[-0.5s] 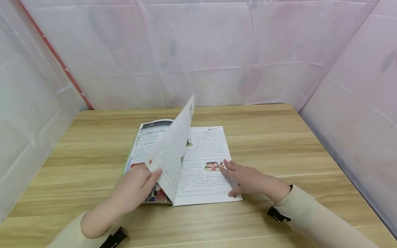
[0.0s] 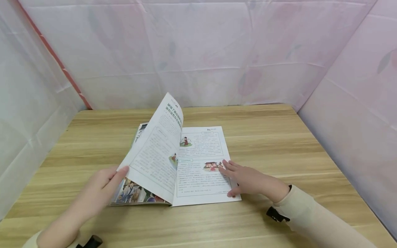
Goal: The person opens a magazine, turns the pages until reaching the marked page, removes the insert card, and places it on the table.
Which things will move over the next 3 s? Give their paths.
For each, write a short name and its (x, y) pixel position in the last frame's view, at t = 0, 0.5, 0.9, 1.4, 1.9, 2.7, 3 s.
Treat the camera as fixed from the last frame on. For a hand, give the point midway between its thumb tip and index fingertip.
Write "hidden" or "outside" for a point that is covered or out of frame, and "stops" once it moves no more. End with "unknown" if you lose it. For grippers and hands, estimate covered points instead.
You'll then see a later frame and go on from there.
left hand: (133, 170) (126, 181) (119, 196) (124, 195) (170, 185) (190, 200) (189, 199)

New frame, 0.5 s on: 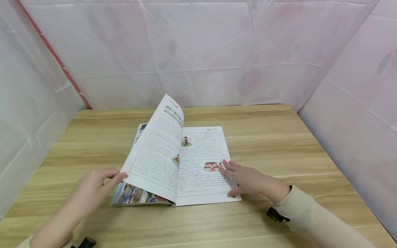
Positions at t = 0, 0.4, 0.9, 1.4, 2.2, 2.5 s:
left hand: (126, 181) (119, 196) (124, 195) (170, 185) (190, 200) (189, 199)

